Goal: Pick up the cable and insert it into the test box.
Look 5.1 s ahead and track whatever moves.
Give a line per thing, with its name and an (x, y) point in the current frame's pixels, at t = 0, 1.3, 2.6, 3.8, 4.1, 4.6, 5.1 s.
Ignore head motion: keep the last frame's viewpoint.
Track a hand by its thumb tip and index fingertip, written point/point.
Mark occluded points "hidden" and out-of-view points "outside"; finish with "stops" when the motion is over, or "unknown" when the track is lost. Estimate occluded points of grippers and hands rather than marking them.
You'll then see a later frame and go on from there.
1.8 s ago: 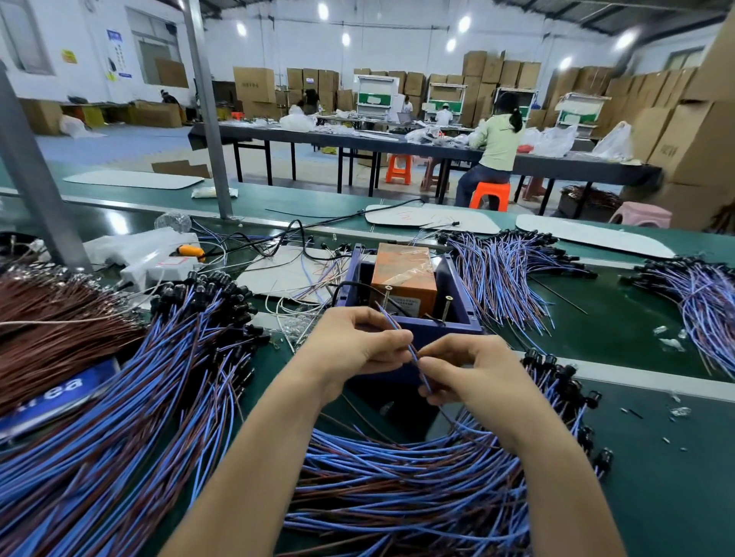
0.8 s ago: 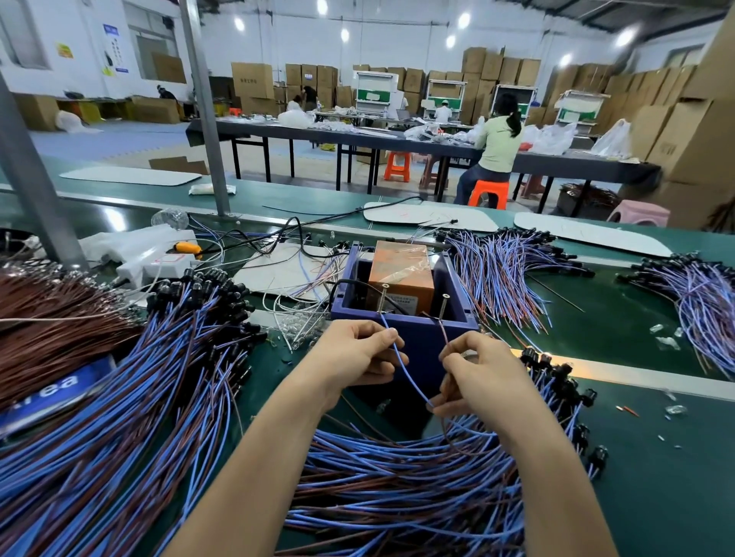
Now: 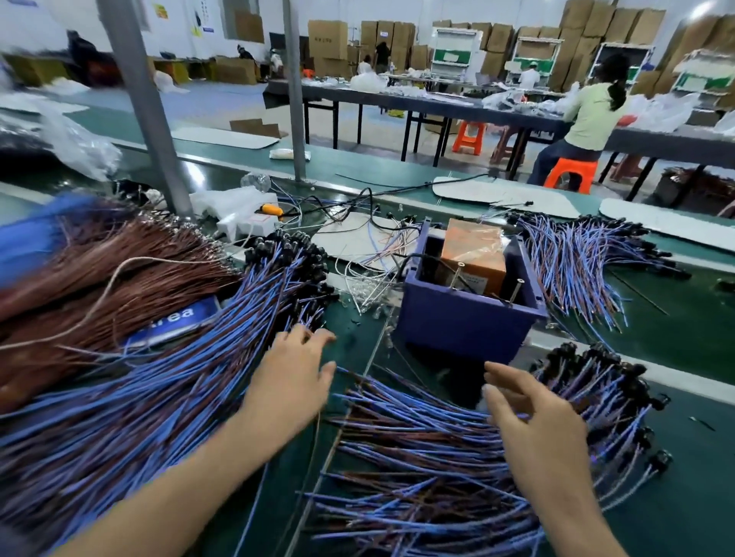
blue and brown cable with black socket: hidden hidden (530, 366) (493, 395) (500, 415) (491, 411) (489, 409)
left hand: (335, 353)/(334, 325) (286, 320)/(282, 320) (432, 350)/(438, 352) (454, 321)/(450, 325) (451, 312)/(460, 312) (454, 302)/(458, 307) (458, 307)/(468, 309)
right hand: (481, 385)/(478, 360) (442, 395)/(424, 398) (613, 335)/(596, 335) (488, 350)/(484, 335) (517, 352)/(519, 335) (509, 342)/(508, 328) (504, 341)/(505, 327)

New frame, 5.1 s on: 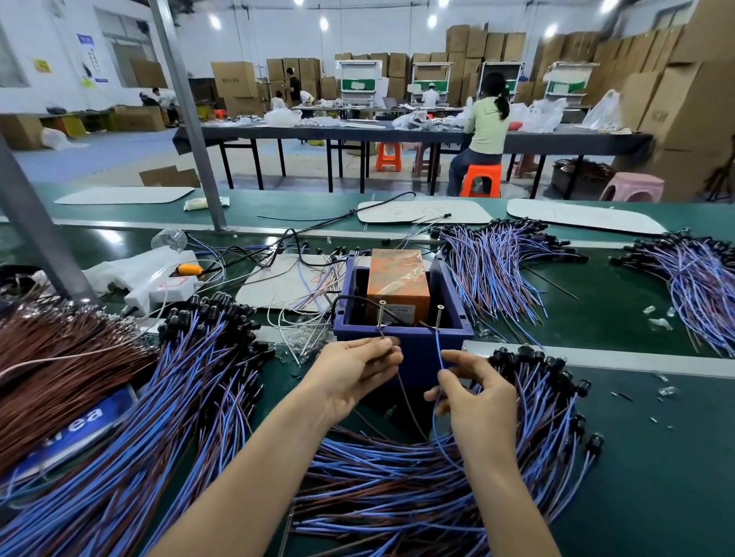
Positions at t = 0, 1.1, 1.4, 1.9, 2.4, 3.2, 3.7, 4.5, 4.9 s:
blue and brown cable with black socket: hidden hidden hidden (293, 432) (441, 475) (457, 446) (445, 456) (436, 447) hidden
left hand: (391, 344)/(401, 343) (261, 401)/(264, 383) (235, 418)/(258, 392) (328, 410)/(347, 395) (364, 485)/(366, 498) (405, 364)/(413, 361) (397, 354)/(413, 345) (381, 342)/(399, 348) (295, 313)/(327, 350)
right hand: (440, 369)/(437, 356) (364, 443)/(353, 426) (367, 441)/(353, 428) (375, 433)/(358, 426) (499, 392)/(473, 389) (404, 367)/(401, 353) (409, 365)/(412, 358) (441, 359)/(438, 355) (396, 405)/(388, 410)

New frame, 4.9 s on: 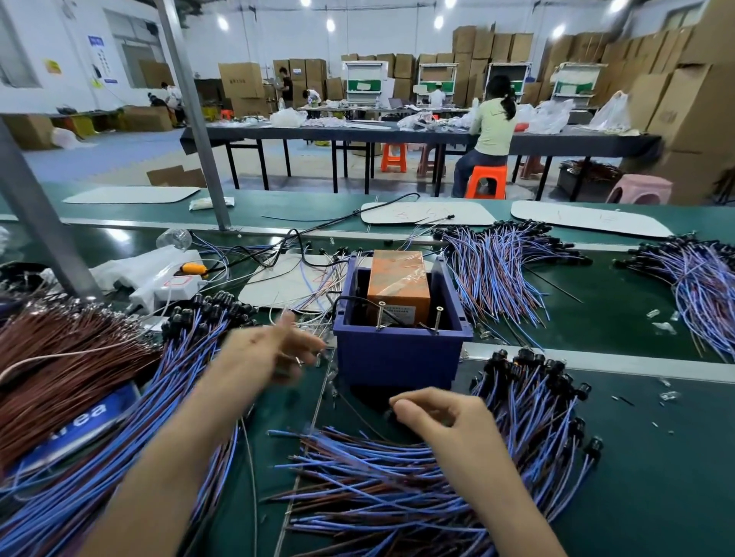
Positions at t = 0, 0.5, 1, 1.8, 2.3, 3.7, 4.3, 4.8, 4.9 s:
blue and brown cable with black socket: hidden hidden (210, 418) (320, 409) (433, 412) (433, 430) (436, 436) (409, 450) hidden
left hand: (295, 312)/(326, 348) (244, 387)/(224, 377) (249, 355)/(244, 351) (376, 365)/(381, 373) (311, 418)/(315, 427) (387, 339)/(393, 346) (382, 349)/(389, 355) (359, 353)/(370, 361) (307, 353)/(313, 361)
right hand: (394, 404)/(386, 409) (348, 437)/(341, 445) (355, 437)/(349, 448) (374, 376)/(353, 346) (535, 352)/(529, 345) (431, 370)/(424, 369) (438, 371)/(431, 369) (385, 406)/(367, 408) (374, 439)/(358, 439)

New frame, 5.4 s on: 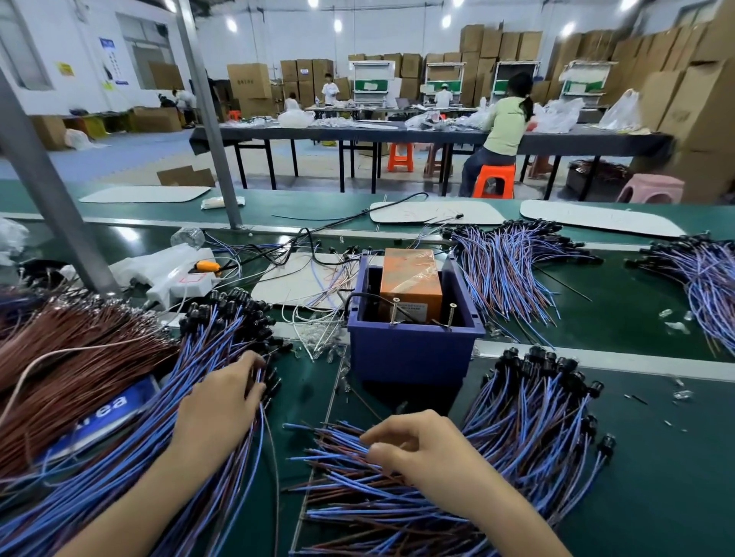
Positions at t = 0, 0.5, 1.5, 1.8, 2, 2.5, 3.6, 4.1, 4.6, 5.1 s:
blue and brown cable with black socket: hidden (322, 409) (400, 433) (425, 419) (437, 434) (413, 439) (440, 370) (441, 378) (450, 434) (448, 436)
left hand: (266, 379)/(265, 365) (328, 402)/(341, 375) (305, 414)/(313, 396) (360, 453)/(385, 450) (318, 434)/(332, 438) (347, 378)/(343, 330) (426, 366)/(422, 349) (353, 340)/(372, 322) (439, 362)/(461, 376) (432, 361)/(446, 370)
right hand: (367, 440)/(354, 436) (358, 391)/(342, 410) (498, 353)/(473, 363) (519, 347)/(495, 354) (541, 367)/(517, 377) (493, 377)/(487, 351) (501, 374)/(484, 367) (534, 388)/(516, 372) (458, 345)/(457, 362) (425, 348)/(426, 352)

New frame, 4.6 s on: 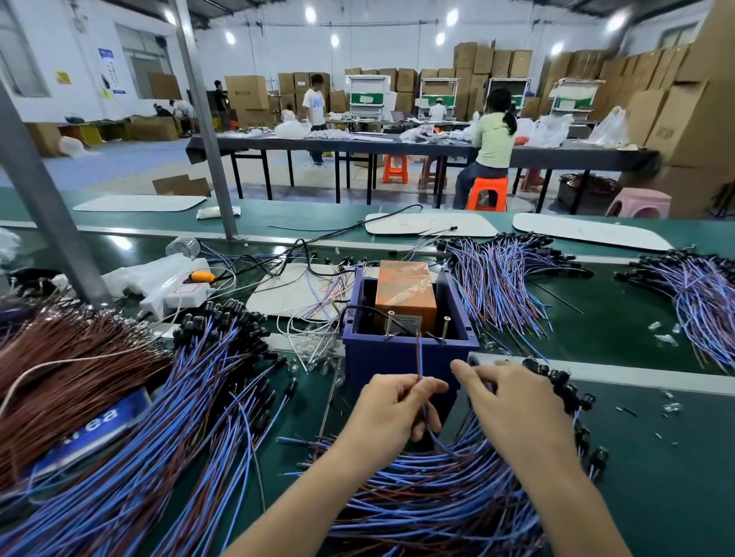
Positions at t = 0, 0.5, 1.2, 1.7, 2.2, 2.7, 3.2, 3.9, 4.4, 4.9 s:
blue and brown cable with black socket: (444, 448) (443, 450) (431, 452) (416, 478) (427, 472) (423, 449) (435, 450) hidden hidden hidden
blue and brown cable with black socket: hidden hidden hidden hidden hidden hidden hidden (244, 464) (333, 445) (436, 423)
left hand: (434, 376)/(455, 389) (426, 374)/(440, 383) (408, 391)/(420, 389) (397, 425)/(412, 424) (397, 397)/(410, 404) (400, 371)/(413, 379) (393, 368)/(406, 376) (288, 405)/(284, 385) (374, 407)/(375, 402) (351, 442)/(358, 450)
right hand: (452, 358)/(451, 375) (420, 361)/(421, 365) (472, 348)/(463, 357) (489, 366)/(486, 353) (496, 355)/(492, 346) (403, 367)/(398, 367) (435, 358)/(427, 364) (371, 440)/(367, 453) (380, 382)/(357, 393) (526, 339)/(507, 342)

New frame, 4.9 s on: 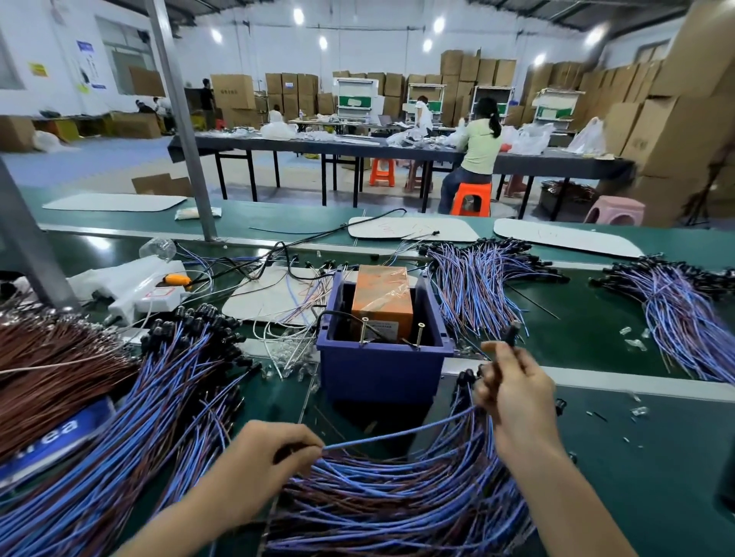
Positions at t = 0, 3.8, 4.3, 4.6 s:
blue and brown cable with black socket: hidden hidden (432, 437) (415, 447)

